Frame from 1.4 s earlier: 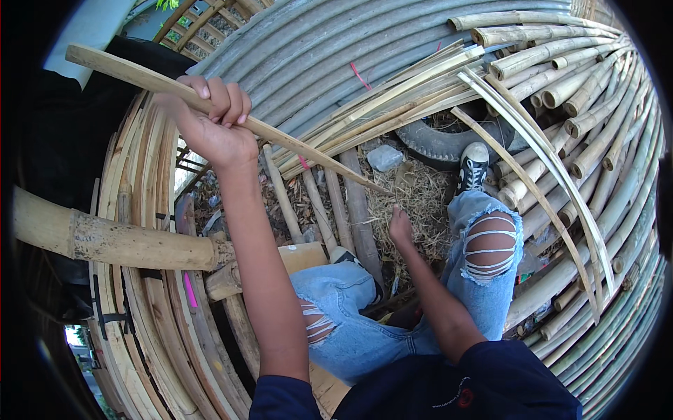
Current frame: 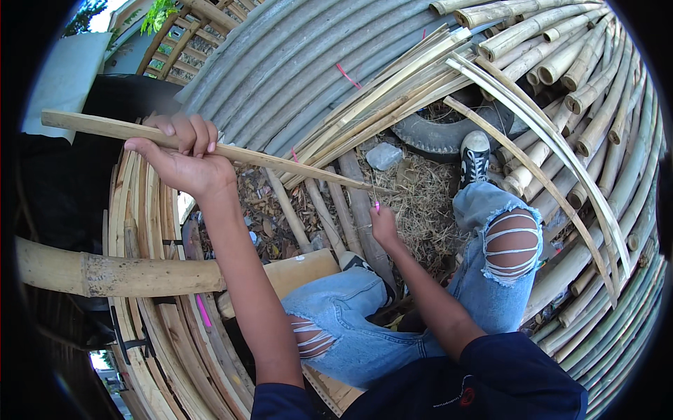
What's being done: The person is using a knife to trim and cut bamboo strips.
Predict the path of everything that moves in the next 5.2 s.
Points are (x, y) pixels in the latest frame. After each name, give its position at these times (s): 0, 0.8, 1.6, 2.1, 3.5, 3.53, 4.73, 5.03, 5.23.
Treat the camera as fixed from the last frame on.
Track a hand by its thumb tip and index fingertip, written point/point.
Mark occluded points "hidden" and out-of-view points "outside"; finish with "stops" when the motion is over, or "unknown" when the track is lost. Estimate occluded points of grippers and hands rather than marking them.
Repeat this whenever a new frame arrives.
long flat bamboo strip: (227, 151) (222, 159) (234, 198) (227, 217) (207, 241) (207, 241) (164, 257) stops
small knife with pink handle: (376, 202) (372, 191) (364, 203) (365, 208) (308, 237) (307, 236) (320, 232) (318, 234) (315, 234)
left hand: (120, 149)/(171, 129) (199, 165)/(238, 166) (192, 208)/(231, 206) (143, 233)/(184, 224) (131, 256)/(168, 252) (131, 255)/(169, 252) (139, 260)/(178, 269) (142, 268)/(178, 274) (141, 267)/(177, 275)
right hand: (374, 210)/(376, 217) (375, 196)/(376, 216) (370, 207)/(374, 230) (368, 209)/(376, 229) (314, 240)/(325, 261) (316, 239)/(326, 262) (325, 239)/(337, 264) stops

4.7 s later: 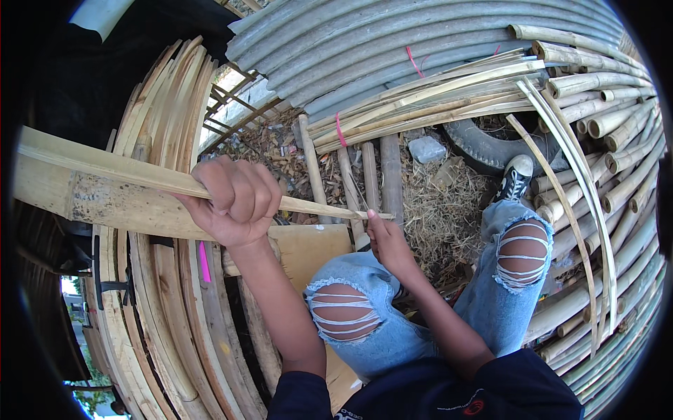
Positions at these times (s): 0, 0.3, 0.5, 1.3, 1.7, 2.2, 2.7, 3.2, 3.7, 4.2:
long flat bamboo strip: (200, 187) (193, 192) (193, 192) (207, 159) (206, 151) (256, 172) (256, 165) (241, 191) (249, 205) (246, 198)
small knife with pink handle: (366, 206) (364, 207) (361, 206) (359, 209) (366, 205) (369, 208) (410, 211) (355, 202) (333, 204) (345, 213)
left hand: (160, 183)/(214, 209) (163, 195)/(209, 215) (160, 194)/(208, 216) (157, 168)/(221, 173) (154, 162)/(216, 157) (147, 166)/(207, 160) (152, 158)/(205, 159) (140, 192)/(188, 190) (133, 204)/(184, 209) (134, 194)/(184, 203)
right hand: (371, 214)/(373, 243) (374, 211)/(376, 242) (372, 213)/(376, 245) (371, 219)/(371, 241) (371, 213)/(373, 235) (376, 213)/(376, 230) (405, 212)/(406, 223) (364, 210)/(364, 230) (351, 218)/(356, 242) (362, 217)/(358, 239)

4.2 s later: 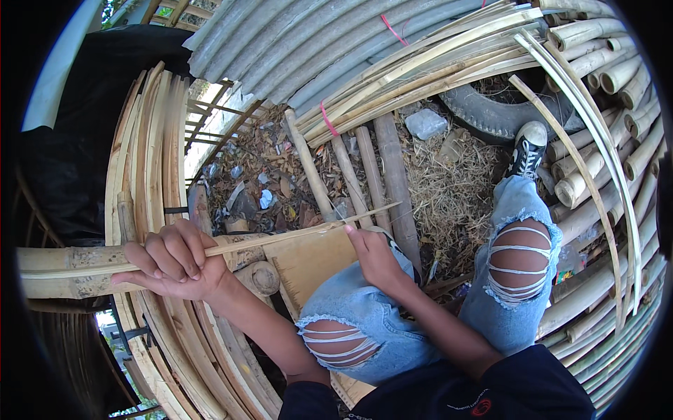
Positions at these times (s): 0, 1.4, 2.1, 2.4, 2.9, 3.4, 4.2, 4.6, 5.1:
long flat bamboo strip: (214, 250) (204, 237) (143, 218) (143, 207) (147, 209) (155, 222) (226, 224) (229, 227) (238, 237)
small knife with pink handle: (342, 219) (422, 216) (416, 218) (407, 188) (380, 195) (371, 196) (424, 208) (407, 185) (405, 183)
left hand: (113, 279)/(155, 276) (118, 262)/(156, 251) (122, 241)/(168, 230) (124, 230)/(174, 212) (116, 235)/(176, 208) (115, 246)/(175, 228) (110, 243)/(164, 226) (112, 245)/(168, 234) (114, 255)/(172, 243)
right hand: (359, 223)/(361, 243) (418, 215)/(424, 224) (407, 221)/(414, 226) (410, 196)/(412, 215) (387, 207)/(387, 227) (380, 203)/(382, 228) (420, 209)/(420, 228) (390, 196)/(402, 207) (383, 198)/(398, 200)

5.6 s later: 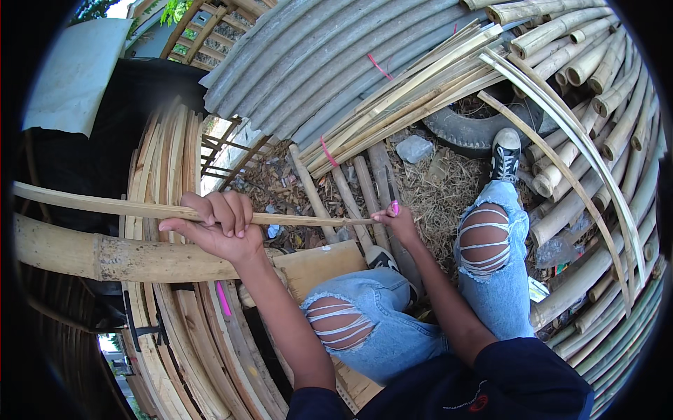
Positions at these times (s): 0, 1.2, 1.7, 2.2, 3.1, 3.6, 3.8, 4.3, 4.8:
long flat bamboo strip: (257, 218) (256, 218) hidden hidden (253, 214) (235, 222) (232, 231) (246, 218) (245, 219)
small knife with pink handle: (393, 201) (399, 194) (377, 193) (376, 194) (433, 198) (376, 199) (372, 216) (388, 217) (371, 220)
right hand: (379, 217)/(394, 216) (384, 204)/(395, 211) (361, 215)/(380, 210) (360, 219)/(378, 214) (414, 205)/(424, 202) (384, 205)/(388, 227) (378, 217)/(385, 236) (390, 215)/(393, 234) (380, 223)/(384, 245)

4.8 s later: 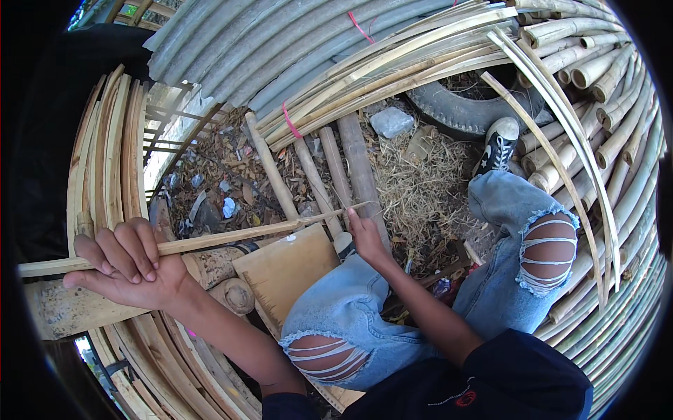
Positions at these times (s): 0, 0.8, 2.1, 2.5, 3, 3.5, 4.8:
long flat bamboo strip: (195, 243) (199, 246) (213, 248) (208, 245) (205, 253) (209, 259) (174, 249)
small knife with pink handle: (346, 205) (370, 207) (378, 217) (382, 215) (320, 237) (314, 225) (341, 210)
left hand: (66, 281)/(107, 269) (73, 284)/(110, 278) (75, 295)/(107, 286) (75, 289)/(109, 282) (77, 289)/(110, 289) (76, 292)/(111, 302) (78, 281)/(108, 270)
right hand: (358, 209)/(360, 232) (368, 207)/(369, 224) (375, 215)/(376, 226) (379, 220)/(382, 230) (330, 242)/(339, 256) (330, 229)/(336, 247) (351, 211)/(352, 227)

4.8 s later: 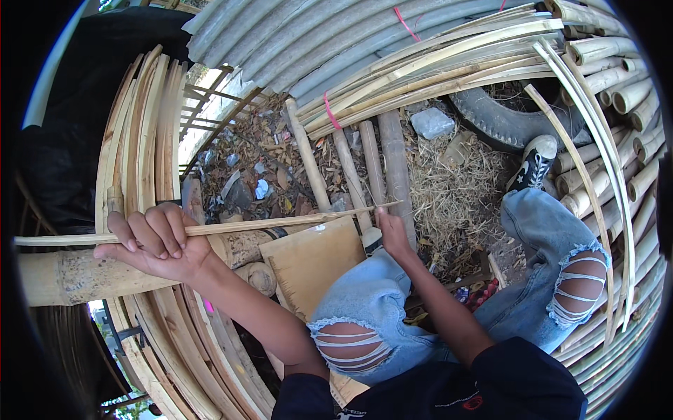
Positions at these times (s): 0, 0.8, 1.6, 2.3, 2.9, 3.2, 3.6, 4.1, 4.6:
long flat bamboo strip: (208, 229) (230, 230) (249, 240) (280, 224) (282, 220) (273, 223) (234, 236) (242, 229) (249, 228)
small knife with pink handle: (376, 205) (380, 206) (350, 216) (415, 214) (403, 201) (354, 204) (343, 214) (368, 203) (388, 207)
left hand: (98, 254)/(133, 246) (98, 258)/(131, 250) (95, 271)/(127, 270) (102, 258)/(135, 255) (112, 247)/(145, 242) (113, 245)/(141, 244) (111, 263)/(140, 259) (100, 256)/(134, 254) (97, 256)/(130, 255)
right hand: (387, 207)/(385, 223) (388, 209)/(391, 226) (358, 222)/(366, 245) (407, 217)/(408, 230) (399, 202)/(399, 209) (365, 209)/(368, 220) (354, 217)/(363, 240) (381, 209)/(385, 227) (396, 213)/(397, 233)

